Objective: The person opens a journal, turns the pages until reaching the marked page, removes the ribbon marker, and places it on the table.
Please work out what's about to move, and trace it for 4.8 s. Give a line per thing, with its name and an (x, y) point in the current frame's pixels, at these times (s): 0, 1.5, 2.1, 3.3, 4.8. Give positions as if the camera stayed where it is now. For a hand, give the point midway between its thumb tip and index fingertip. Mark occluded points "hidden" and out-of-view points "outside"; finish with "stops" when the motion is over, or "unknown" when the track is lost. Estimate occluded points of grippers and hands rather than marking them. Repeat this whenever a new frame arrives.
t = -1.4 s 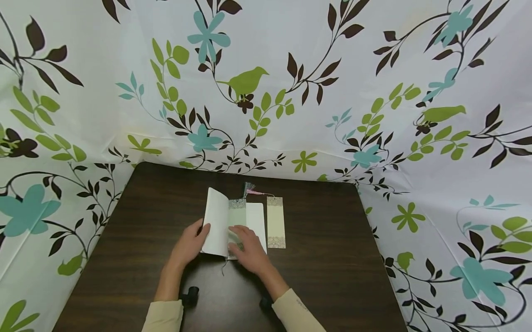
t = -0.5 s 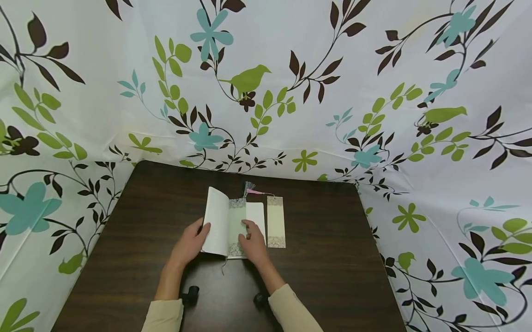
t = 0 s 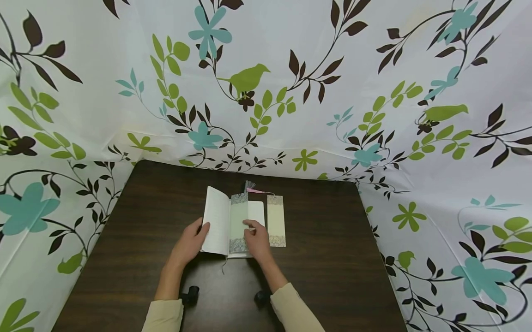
pale green patterned bookmark: (239, 223) (294, 221) stops
right hand: (240, 228) (300, 225) (298, 226) (237, 250) (244, 257)

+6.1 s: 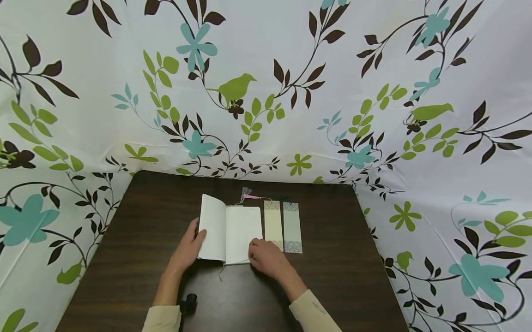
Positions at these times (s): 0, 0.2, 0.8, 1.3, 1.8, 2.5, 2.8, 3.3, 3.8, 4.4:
left hand: (199, 225) (199, 224) (196, 220) (206, 231) (201, 236) (200, 238) (200, 238) (199, 239) (202, 235) (204, 230)
right hand: (247, 262) (247, 260) (256, 239) (227, 246) (225, 251) (240, 255) (240, 256) (245, 259) (248, 242) (225, 253)

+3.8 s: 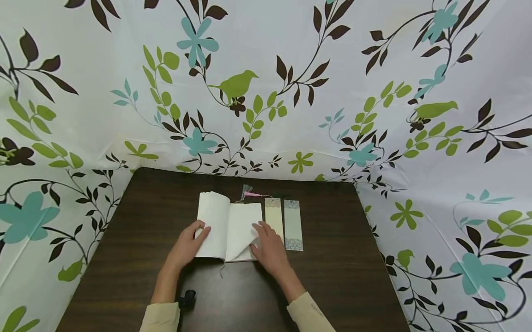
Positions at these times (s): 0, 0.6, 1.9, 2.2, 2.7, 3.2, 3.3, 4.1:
left hand: (203, 233) (205, 228) (200, 233) (199, 233) (199, 233) (199, 234) (199, 234) (203, 221)
right hand: (249, 240) (226, 251) (238, 254) (239, 254) (245, 250) (246, 231) (247, 229) (214, 252)

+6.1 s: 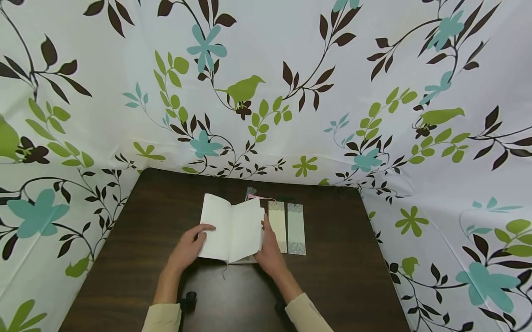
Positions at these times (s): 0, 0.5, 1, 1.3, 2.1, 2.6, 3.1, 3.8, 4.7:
cream patterned bookmark: hidden (239, 227) (239, 227) (238, 234) (237, 236) (277, 221) (312, 227) (313, 225) (312, 231)
left hand: (205, 232) (205, 231) (202, 225) (201, 225) (199, 225) (195, 226) (200, 226) stops
right hand: (253, 231) (228, 238) (220, 248) (241, 234) (243, 237) (284, 222) (320, 230) (300, 224) (234, 255)

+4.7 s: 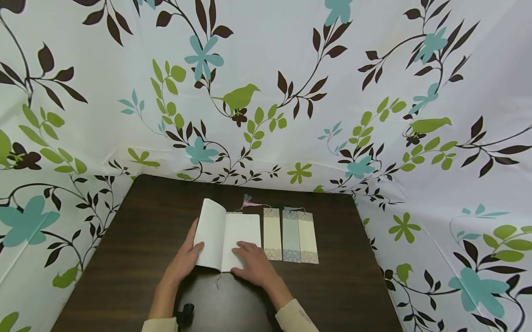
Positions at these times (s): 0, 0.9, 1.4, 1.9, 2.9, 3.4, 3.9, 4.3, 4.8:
left hand: (195, 232) (193, 232) (193, 232) (192, 233) (198, 238) (192, 245) stops
right hand: (229, 262) (231, 265) (237, 271) (243, 264) (214, 261) (230, 265) (231, 265) (236, 269) (243, 266)

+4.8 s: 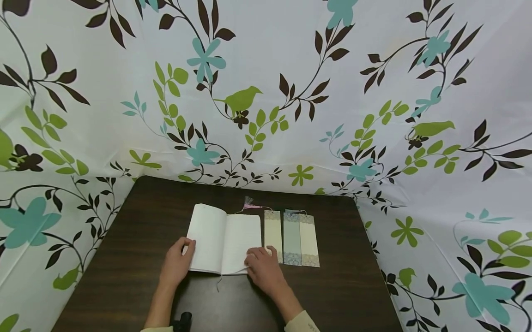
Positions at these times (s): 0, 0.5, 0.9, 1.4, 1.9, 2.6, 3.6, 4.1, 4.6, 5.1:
left hand: (190, 246) (195, 239) (191, 234) stops
right hand: (244, 269) (237, 251) (215, 265) (219, 268) (230, 267) (232, 267) (237, 272) (242, 258) (238, 245) (211, 263)

